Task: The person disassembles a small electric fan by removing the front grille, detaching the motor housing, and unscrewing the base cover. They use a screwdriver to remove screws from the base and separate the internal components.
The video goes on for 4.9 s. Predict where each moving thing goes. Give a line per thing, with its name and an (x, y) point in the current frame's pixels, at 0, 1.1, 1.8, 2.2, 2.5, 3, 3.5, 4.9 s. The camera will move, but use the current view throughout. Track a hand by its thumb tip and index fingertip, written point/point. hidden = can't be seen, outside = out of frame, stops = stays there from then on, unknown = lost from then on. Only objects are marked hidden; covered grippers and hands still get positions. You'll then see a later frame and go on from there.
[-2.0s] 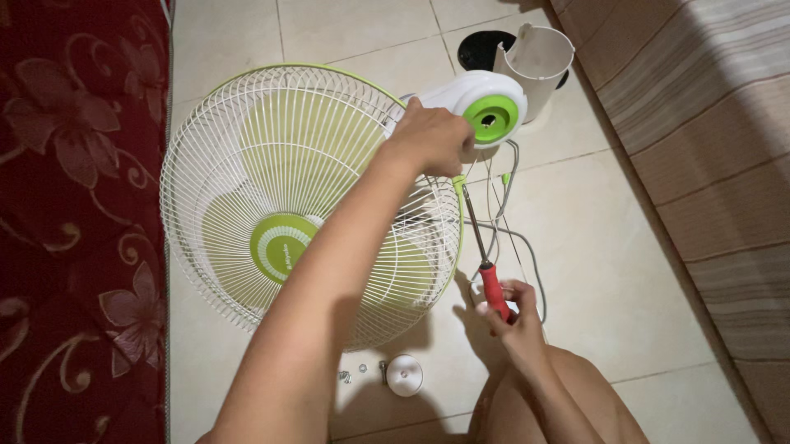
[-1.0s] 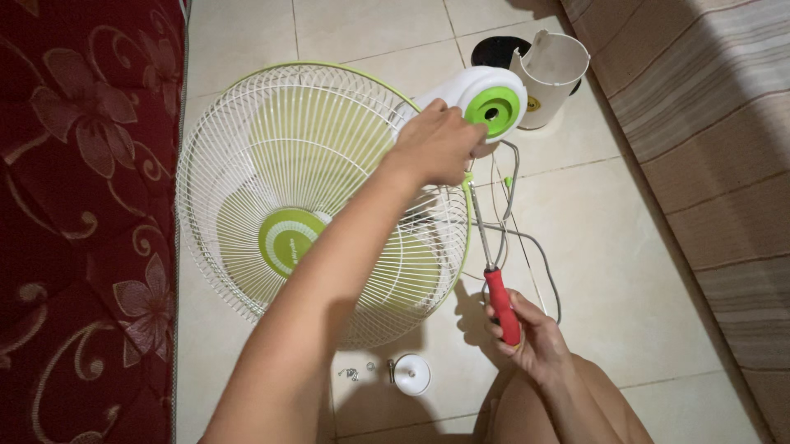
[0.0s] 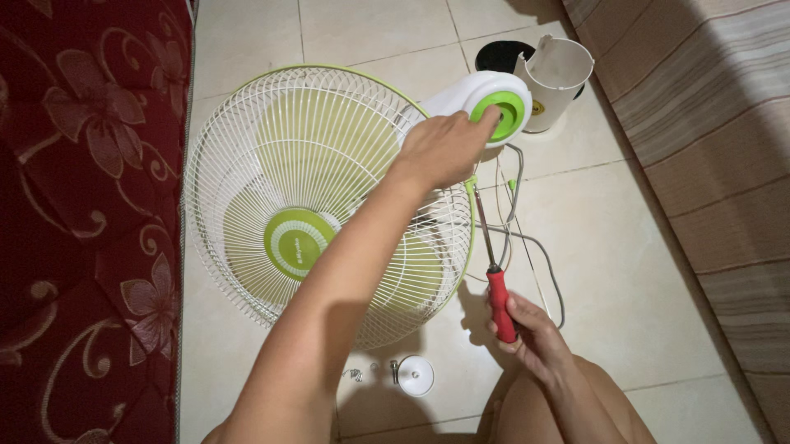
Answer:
white and green electric fan: (339, 195) (340, 196) (341, 196) (342, 195) (342, 195) (342, 197) (342, 196) (371, 204)
red-handled screwdriver: (496, 277) (496, 282) (495, 274) (498, 271) (496, 274) (495, 275) (497, 278) (581, 270)
left hand: (491, 147)/(487, 120) (483, 148)/(486, 122) (492, 155)/(493, 128) (488, 155)/(491, 128) (496, 154)/(492, 128) (495, 155)/(489, 128) (481, 151)/(488, 129) (258, 308)/(244, 317)
right hand: (510, 300)/(491, 299) (510, 312)/(487, 308) (493, 298)/(494, 291) (502, 289)/(490, 290) (504, 289)/(487, 292) (506, 288)/(486, 297) (508, 291)/(488, 301) (574, 265)/(602, 257)

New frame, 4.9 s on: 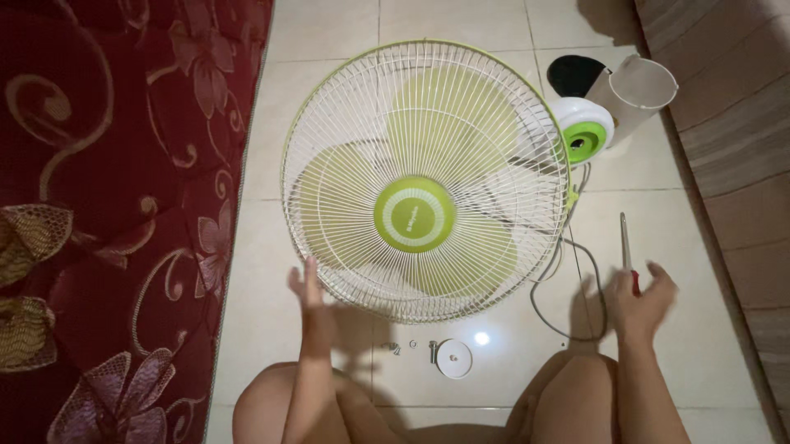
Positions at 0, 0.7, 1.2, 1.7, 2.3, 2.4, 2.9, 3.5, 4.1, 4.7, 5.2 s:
white and green electric fan: (434, 180) (441, 173) (439, 171) (442, 173) (443, 176) (447, 176) (450, 177) (450, 167) (442, 169) (437, 158) (469, 157)
left hand: (314, 256)/(295, 264) (349, 262)/(317, 236) (326, 240)/(304, 244) (366, 255)/(319, 251) (357, 263)/(334, 274) (342, 256)/(329, 265) (338, 248)/(335, 245) (340, 251)/(329, 254) (331, 246)/(327, 248) (334, 247)/(326, 251) (362, 254)/(359, 247)
right hand: (624, 269)/(651, 266) (551, 222)/(562, 196) (498, 267)/(535, 244) (527, 287)/(518, 277) (555, 184)/(559, 177) (563, 187)/(549, 194) (575, 187)/(559, 188) (581, 177)/(560, 155) (562, 164)/(557, 184) (510, 115)/(517, 57) (506, 122)/(531, 26)

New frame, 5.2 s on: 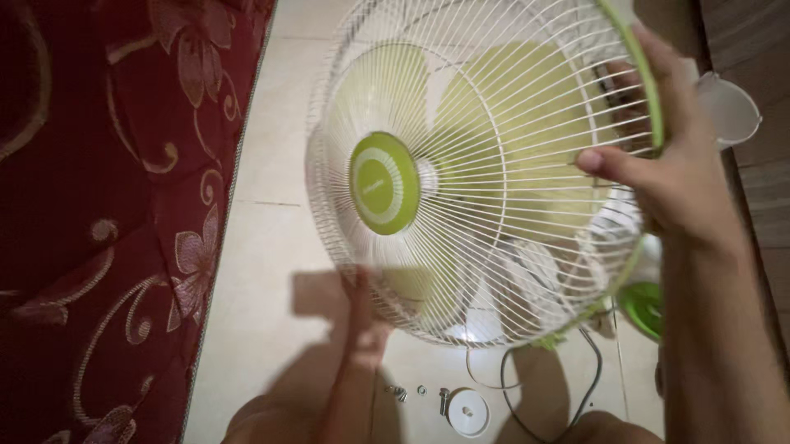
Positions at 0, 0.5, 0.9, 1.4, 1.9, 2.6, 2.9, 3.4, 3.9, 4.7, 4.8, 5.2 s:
white and green electric fan: (494, 175) (537, 178) (484, 192) (455, 190) (453, 181) (449, 186) (454, 204) (455, 218) (459, 220) (460, 227) (463, 233) (465, 238)
left hand: (356, 274)/(352, 260) (418, 250)/(467, 238) (412, 217)/(428, 172) (312, 201)/(341, 181) (306, 200)/(327, 180) (309, 194)/(318, 184) (364, 280)/(353, 241) (447, 281)/(432, 258) (445, 267)/(423, 214) (443, 234)/(419, 182) (446, 240)/(421, 185) (465, 257)/(428, 190)
right hand: (574, 163)/(628, 34) (516, 187)/outside (388, 209)/outside (291, 242)/(243, 152) (335, 228)/(310, 185) (355, 311)/(354, 268) (384, 335)/(387, 295) (402, 384)/(406, 343) (635, 369)/(653, 340) outside outside outside/(492, 440)

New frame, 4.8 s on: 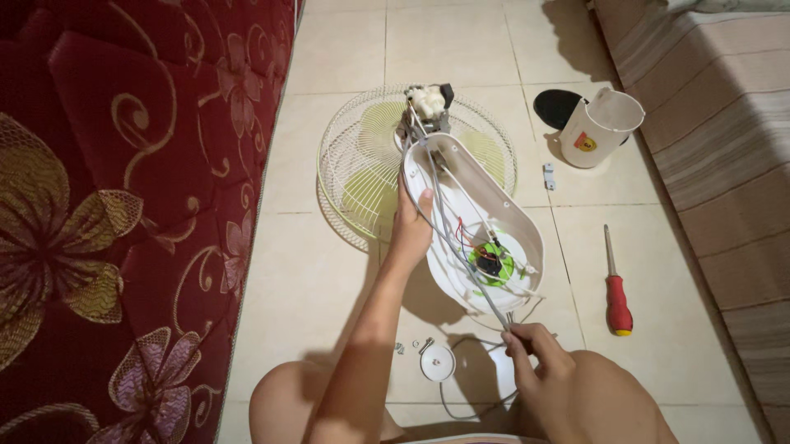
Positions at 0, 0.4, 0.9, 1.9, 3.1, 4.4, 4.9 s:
left hand: (429, 190)/(410, 157) (442, 199)/(414, 153) (445, 199)/(416, 160) (441, 188)/(421, 153) (451, 219)/(415, 159) (450, 224)/(434, 165) (452, 209)/(426, 156)
right hand: (507, 335)/(509, 329) (473, 313)/(468, 300) (520, 72)/(489, 26) (466, 353)/(447, 331) (497, 340)/(491, 328) (482, 18)/(500, 17) (439, 132)/(448, 149)

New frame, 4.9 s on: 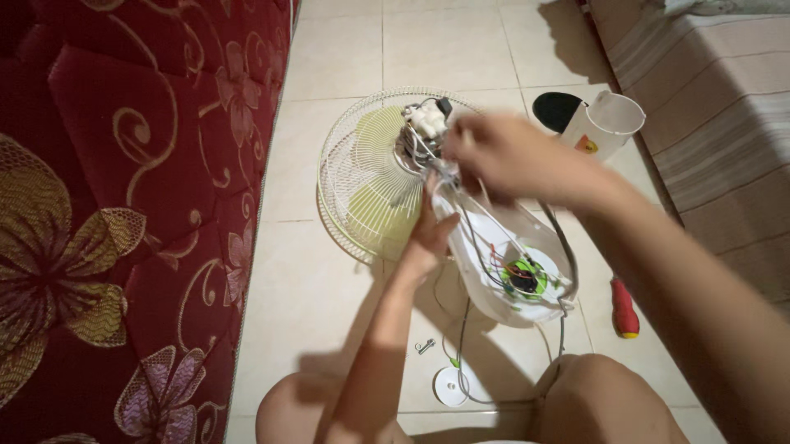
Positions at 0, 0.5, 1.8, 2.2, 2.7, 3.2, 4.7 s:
left hand: (459, 219)/(431, 166) (434, 210)/(417, 178) (446, 208)/(413, 169) (441, 201)/(405, 163) (440, 197)/(406, 159) (434, 184)/(401, 150) (437, 176)/(401, 142)
right hand: (447, 145)/(457, 161) (524, 326)/(520, 330) (557, 328)/(552, 322) (555, 317)/(554, 306) (544, 344)/(544, 344) (563, 315)/(570, 320) (705, 295)/(709, 296)

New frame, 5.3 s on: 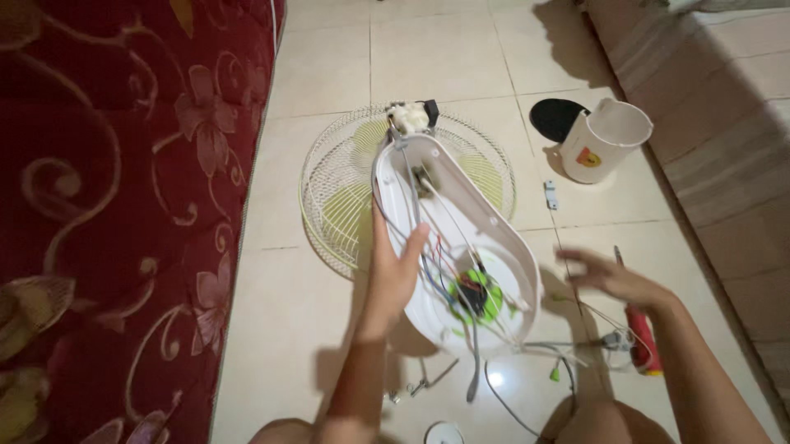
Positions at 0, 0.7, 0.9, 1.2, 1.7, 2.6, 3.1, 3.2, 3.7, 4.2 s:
white and green electric fan: (428, 212) (423, 177) (428, 181) (432, 179) (417, 160) (422, 169) (427, 196) (425, 198) (410, 199) (418, 208)
white plastic motor cover: (605, 141) (605, 141) (605, 141) (608, 149) (663, 203) stops
black oval base cover: (557, 120) (557, 120) (557, 120) (557, 120) (557, 120) (545, 189) (616, 210) (578, 225) (535, 245) (593, 265)
small metal bracket: (551, 195) (556, 225) (560, 267) stops
left hand: (424, 222)/(384, 181) (423, 224)/(391, 177) (427, 225)/(396, 181) (429, 225)/(394, 187) (400, 245)/(347, 208) (410, 234)/(373, 197) (420, 221)/(389, 185) (423, 222)/(388, 185) (401, 240)/(393, 192) (434, 245)/(384, 190)
right hand: (567, 280)/(556, 247) (553, 249)/(559, 251) (574, 221)/(586, 198) (608, 164)/(612, 153) (627, 166)/(654, 151) (529, 224)/(586, 180) (577, 265)/(663, 226) (543, 293)/(621, 244) (506, 316)/(586, 270) (573, 340)/(646, 279)

